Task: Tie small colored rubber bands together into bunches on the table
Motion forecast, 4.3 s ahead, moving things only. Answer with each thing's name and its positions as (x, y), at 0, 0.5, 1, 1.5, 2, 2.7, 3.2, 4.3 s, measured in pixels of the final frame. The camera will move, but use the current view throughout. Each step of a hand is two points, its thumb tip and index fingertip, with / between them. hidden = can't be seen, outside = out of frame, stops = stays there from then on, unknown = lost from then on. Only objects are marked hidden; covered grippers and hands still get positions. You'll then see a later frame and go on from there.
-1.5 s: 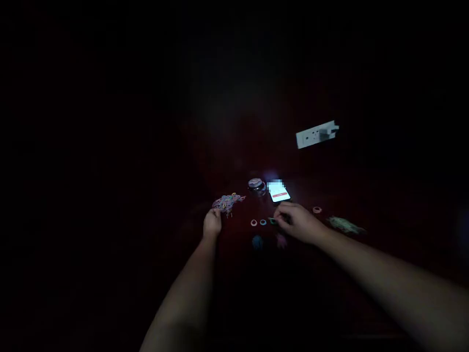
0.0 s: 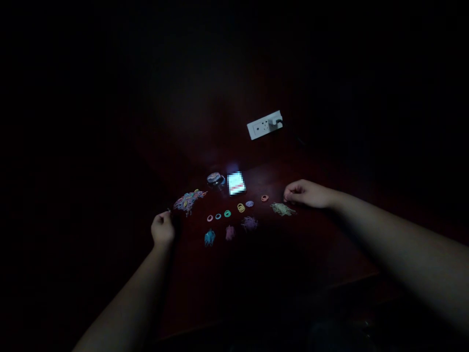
orange rubber band: hidden (264, 202) (275, 202) (276, 206) hidden hidden hidden hidden
left hand: (169, 214)/(172, 215) (261, 204)/(261, 205) (276, 203)/(278, 203) (277, 207)/(278, 205) (272, 211)/(281, 207) (214, 207)/(214, 202) (180, 221)/(182, 220) (185, 216)/(187, 220)
right hand: (284, 200)/(288, 203) (285, 196)/(284, 198) (286, 195)/(283, 197) (284, 197)/(284, 201) (287, 200)/(287, 204) (285, 191)/(287, 188) (260, 210)/(258, 199) (218, 222)/(226, 225)

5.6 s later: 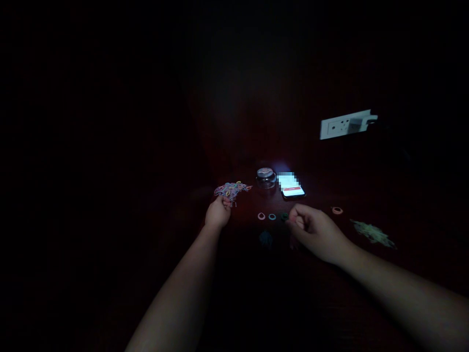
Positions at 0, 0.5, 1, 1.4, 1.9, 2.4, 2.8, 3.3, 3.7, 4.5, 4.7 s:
purple rubber band: hidden (237, 207) (237, 207) (240, 206) (241, 207) (242, 205) (243, 208) (239, 213) (240, 212) (281, 213) (284, 213)
left hand: (228, 207)/(230, 204) (230, 206)/(231, 203) (229, 203)/(228, 202) (238, 206)/(238, 204) (237, 209)/(239, 206) (239, 205)/(241, 203) (237, 209)/(240, 207) (234, 215)/(239, 208) (237, 211)/(238, 212) (279, 214)/(279, 213) (280, 214)/(281, 213)
right hand: (285, 223)/(294, 228) (285, 225)/(293, 229) (284, 225)/(294, 228) (285, 226)/(294, 228) (285, 223)/(293, 228) (285, 223)/(293, 229) (285, 224)/(293, 230) (285, 224)/(293, 230) (285, 222)/(293, 229) (285, 217)/(284, 218) (285, 217)/(284, 218)

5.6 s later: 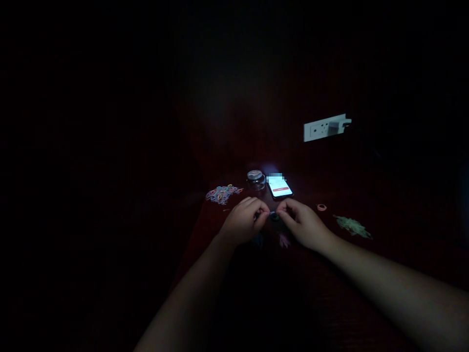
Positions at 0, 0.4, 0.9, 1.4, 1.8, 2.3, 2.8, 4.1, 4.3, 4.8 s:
purple rubber band: (273, 212) (280, 207) (320, 226) hidden hidden hidden hidden hidden hidden hidden
left hand: (267, 214)/(267, 215) (265, 214)/(266, 215) (261, 214)/(264, 215) (266, 217)/(268, 217) (270, 219)/(271, 218) (272, 220)/(273, 219) (269, 220)/(272, 219) (280, 227)/(277, 223) (278, 226)/(277, 222) (217, 207)/(218, 206)
right hand: (277, 211)/(278, 217) (281, 207)/(282, 213) (324, 225)/(329, 230) (309, 188)/(310, 194) (279, 222)/(278, 222) (284, 215)/(283, 219) (298, 219)/(297, 223) (284, 224)/(283, 226) (289, 218)/(287, 221) (306, 224)/(301, 227)

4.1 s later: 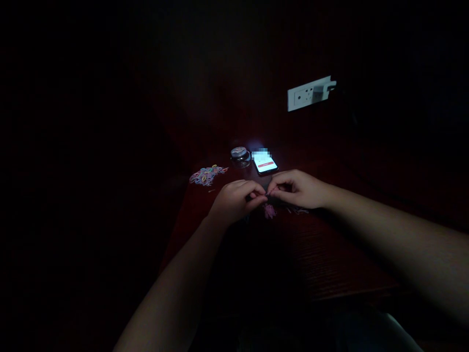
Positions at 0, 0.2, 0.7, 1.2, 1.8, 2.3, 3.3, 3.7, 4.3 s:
light green rubber band: hidden hidden hidden hidden (230, 186) (260, 190) (266, 194) stops
left hand: (267, 200)/(263, 196) (265, 199)/(263, 196) (202, 188)/(204, 188) (203, 195)/(206, 192) (226, 184)/(226, 188) (256, 189)/(256, 191) (263, 196)/(262, 195) stops
right hand: (271, 196)/(270, 199) (275, 189)/(274, 194) (292, 193)/(287, 197) (284, 184)/(289, 187) (279, 185)/(281, 189) (268, 197)/(265, 192) (268, 195)/(270, 199) stops

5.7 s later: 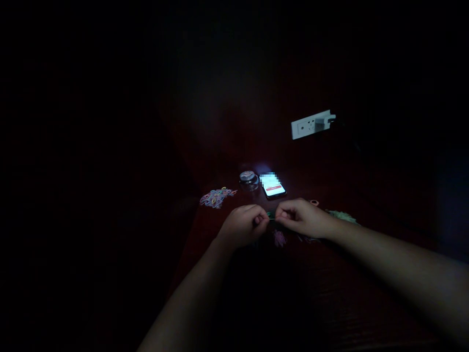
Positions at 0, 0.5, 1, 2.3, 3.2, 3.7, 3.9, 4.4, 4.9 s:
light green rubber band: (273, 219) (275, 215) (273, 220) (272, 221) (277, 210) (277, 210) (289, 201) hidden hidden
left hand: (265, 221)/(266, 222) (257, 217)/(258, 219) (267, 221)/(267, 221) (264, 224)/(265, 223) (214, 212)/(214, 210) (219, 212)/(221, 206) (218, 211)/(219, 205) stops
right hand: (277, 220)/(279, 223) (280, 218)/(283, 220) (276, 223)/(281, 225) (278, 221)/(282, 225) (282, 213)/(285, 217) (283, 213)/(285, 216) (292, 205)/(294, 207) (337, 214)/(335, 213) (319, 191)/(320, 189)

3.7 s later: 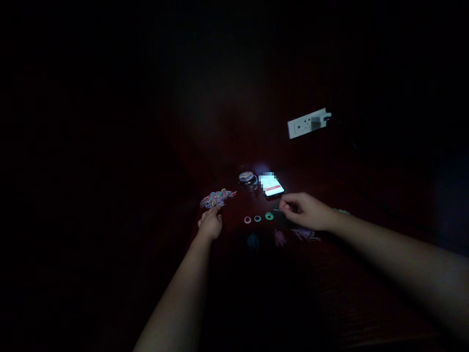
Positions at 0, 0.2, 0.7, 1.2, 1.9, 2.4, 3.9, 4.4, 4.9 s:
light green rubber band: (277, 209) (288, 200) hidden hidden hidden hidden hidden hidden hidden
yellow rubber band: hidden hidden hidden hidden hidden (222, 218) (222, 218) (222, 218) (232, 217)
left hand: (220, 214)/(222, 207) (219, 212)/(219, 207) (218, 211)/(217, 209) (218, 211)/(217, 209) (213, 211)/(215, 207) (212, 209)/(212, 205) (223, 209)/(224, 209) (226, 212)/(229, 209) (229, 217)/(232, 216)
right hand: (283, 213)/(285, 215) (291, 204)/(293, 206) (337, 211)/(335, 211) (317, 189)/(319, 187) (290, 211)/(293, 212) (289, 211)/(292, 211) (287, 215)/(290, 215) stops

